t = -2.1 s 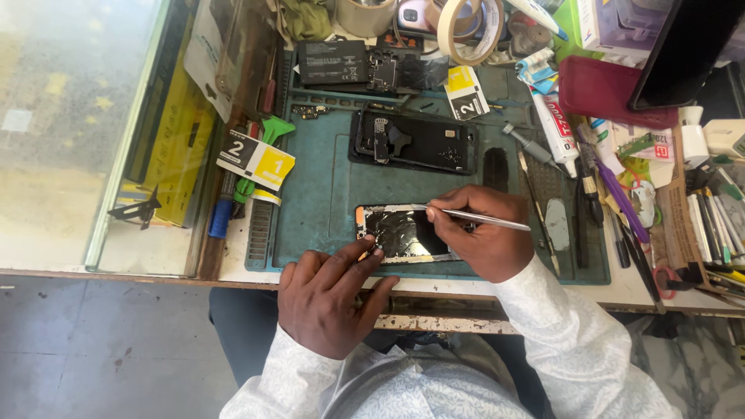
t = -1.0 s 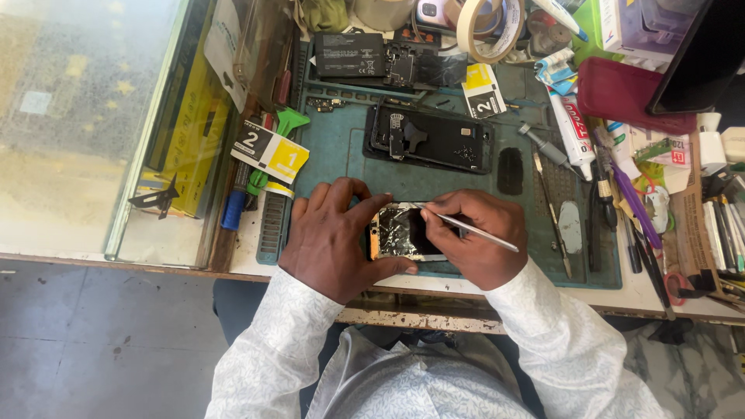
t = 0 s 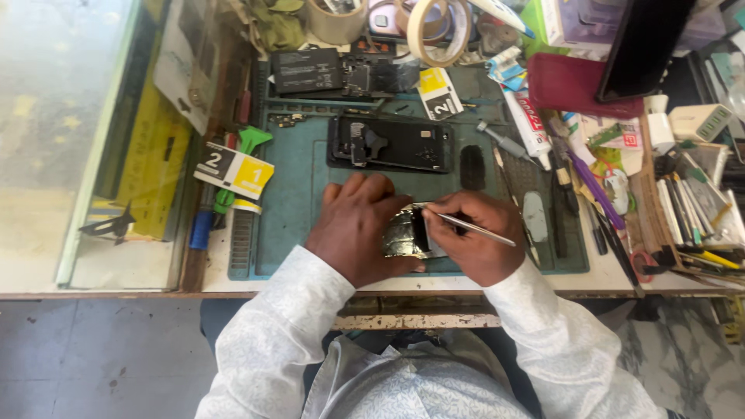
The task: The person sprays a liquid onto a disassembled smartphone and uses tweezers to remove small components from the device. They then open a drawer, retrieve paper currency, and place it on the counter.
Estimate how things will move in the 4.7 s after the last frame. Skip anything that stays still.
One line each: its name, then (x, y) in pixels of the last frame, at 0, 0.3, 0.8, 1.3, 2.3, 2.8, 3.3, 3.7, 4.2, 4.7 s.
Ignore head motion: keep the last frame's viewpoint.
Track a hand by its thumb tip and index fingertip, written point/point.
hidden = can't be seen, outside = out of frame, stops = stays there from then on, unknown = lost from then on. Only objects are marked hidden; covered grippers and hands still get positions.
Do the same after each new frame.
silver metal tweezers: (471, 227) (493, 223) (515, 223) (524, 235) (526, 248) (532, 253) (528, 245) (532, 245) (524, 234) (519, 214)
right hand: (428, 217)/(438, 209) (447, 210)/(458, 204) (469, 210)/(482, 209) (474, 230)/(486, 231) (477, 244)/(481, 243) (482, 249)/(487, 253) (479, 239)/(483, 239) (479, 240)/(485, 242) (477, 233)/(485, 237) (473, 210)/(477, 212)

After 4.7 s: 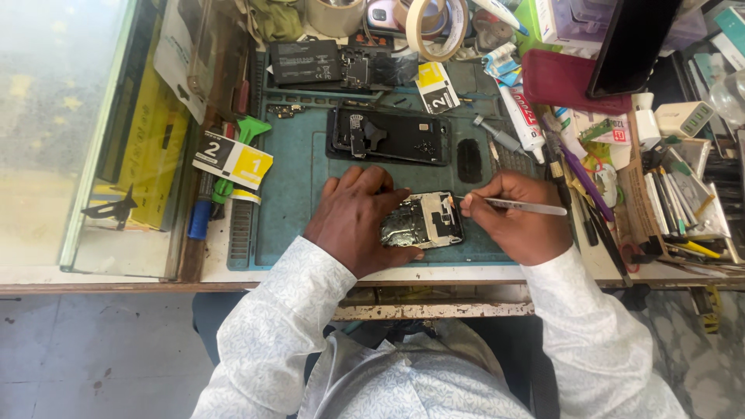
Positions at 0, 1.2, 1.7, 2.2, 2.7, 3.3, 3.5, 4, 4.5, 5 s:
smartphone frame with exposed silver and black interior: (410, 222) (412, 211) (417, 174) (434, 209) (410, 233) (413, 237) (413, 237) (406, 239) stops
silver metal tweezers: (514, 205) (551, 254) (506, 227) (496, 172) (417, 203) (432, 298) (453, 222) (406, 200) (411, 197) (412, 195)
left hand: (412, 260)/(408, 194) (416, 247)/(404, 186) (430, 209)/(391, 149) (373, 237)/(350, 195) (363, 279)/(347, 249) (365, 321)/(359, 320) (358, 301)/(337, 321) (379, 282)/(360, 249) (380, 272)/(365, 248) (381, 269)/(364, 247)
right hand: (470, 201)/(474, 203) (518, 222)/(509, 214) (460, 204)/(486, 191) (438, 171)/(465, 164) (389, 200)/(390, 187) (402, 325)/(399, 309) (413, 245)/(412, 229) (372, 222)/(379, 214) (374, 219)/(381, 213) (372, 206)/(382, 205)

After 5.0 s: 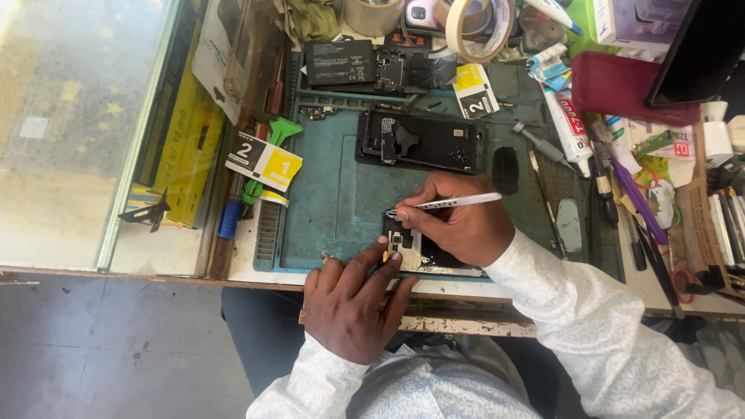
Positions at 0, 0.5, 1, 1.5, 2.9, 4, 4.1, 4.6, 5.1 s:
silver metal tweezers: (447, 204) (451, 206) (442, 225) (442, 238) (470, 212) (461, 195) (451, 197) (446, 215) (447, 217)
left hand: (410, 278)/(394, 255) (410, 280)/(393, 257) (409, 277)/(393, 256) (408, 279)/(392, 256) (392, 239)/(385, 228) (325, 251)/(304, 248) (378, 276)/(351, 249) (413, 286)/(395, 246) (411, 282)/(395, 248)
right hand: (405, 213)/(415, 212) (406, 214)/(417, 214) (400, 226)/(412, 220) (402, 235)/(412, 220) (426, 227)/(438, 220) (413, 211)/(416, 197) (413, 214)/(410, 197) (405, 219)/(408, 209) (406, 220)/(410, 212)

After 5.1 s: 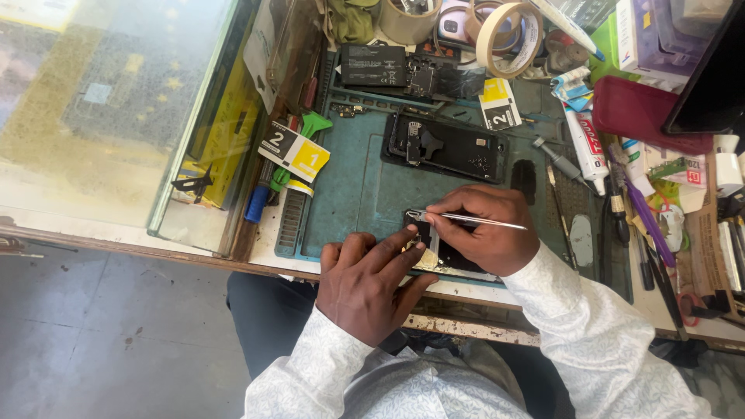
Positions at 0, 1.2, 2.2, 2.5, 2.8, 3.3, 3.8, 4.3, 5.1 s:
smartphone frame with exposed silver and black interior: (453, 248) (466, 247) (471, 250) (471, 249) (464, 249) stops
silver metal tweezers: (471, 219) (541, 231) (592, 252) (541, 256) (492, 231) (466, 226) (471, 224) (467, 218) (462, 215)
left hand: (431, 280)/(418, 246) (437, 280)/(420, 245) (453, 282)/(412, 220) (455, 280)/(403, 216) (450, 274)/(402, 221) stops
right hand: (430, 219)/(435, 211) (499, 229)/(501, 224) (549, 242)/(551, 237) (499, 246)/(509, 236) (452, 228)/(461, 220) (428, 224)/(441, 215) (429, 220)/(442, 213) (429, 219)/(437, 212) (425, 219)/(435, 214)

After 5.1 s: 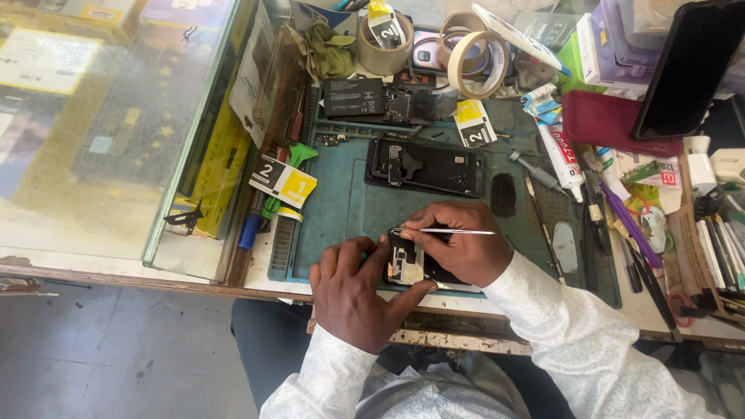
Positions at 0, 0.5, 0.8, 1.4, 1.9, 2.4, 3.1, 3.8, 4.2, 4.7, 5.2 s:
silver metal tweezers: (445, 230) (453, 233) (458, 232) (525, 236) (562, 242) (557, 231) (530, 233) stops
dark cleaning brush: (589, 242) (589, 242) (589, 242) hidden hidden hidden (601, 224) (531, 245) (421, 225) stops
left hand: (430, 287)/(382, 238) (426, 291)/(381, 239) (424, 288)/(380, 238) (425, 282)/(377, 234) (427, 280)/(382, 235) (431, 283)/(390, 239) (431, 285)/(384, 229) (481, 333)/(462, 255) (476, 328)/(456, 259) stops
right hand: (407, 237)/(417, 231) (418, 233)/(434, 229) (421, 230)/(436, 229) (475, 234)/(484, 238) (506, 235)/(514, 243) (523, 250)/(558, 277) (598, 244)/(609, 222) (530, 249)/(537, 246) (426, 226)/(434, 224) (425, 232)/(431, 230) (426, 231)/(432, 230)

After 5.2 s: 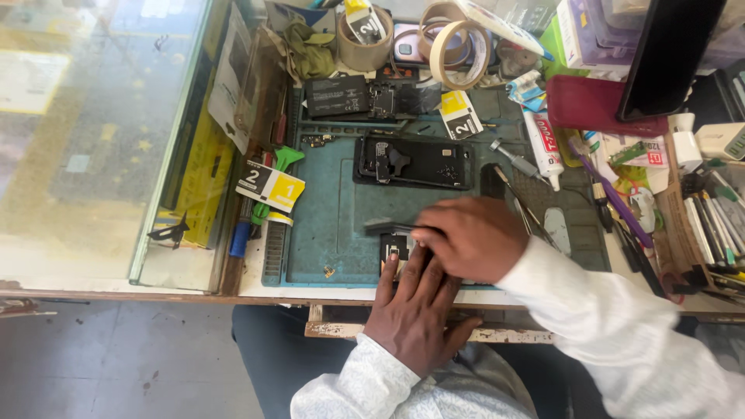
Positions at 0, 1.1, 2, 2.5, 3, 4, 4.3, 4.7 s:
dark cleaning brush: (414, 229) (425, 261) (434, 271) (513, 285) (505, 283) (538, 281) (515, 278) (527, 280)
left hand: (476, 324)/(454, 261) (406, 300)/(346, 254) (421, 330)/(363, 242) (419, 327)/(383, 246) (417, 324)/(381, 247) (414, 318)/(382, 246) stops
right hand: (421, 235)/(427, 234) (413, 260)/(428, 259) (432, 275)/(448, 279) (511, 289)/(531, 290) (505, 289)/(516, 288) (529, 282)/(534, 282) (517, 281)/(521, 279) (524, 283)/(532, 282)

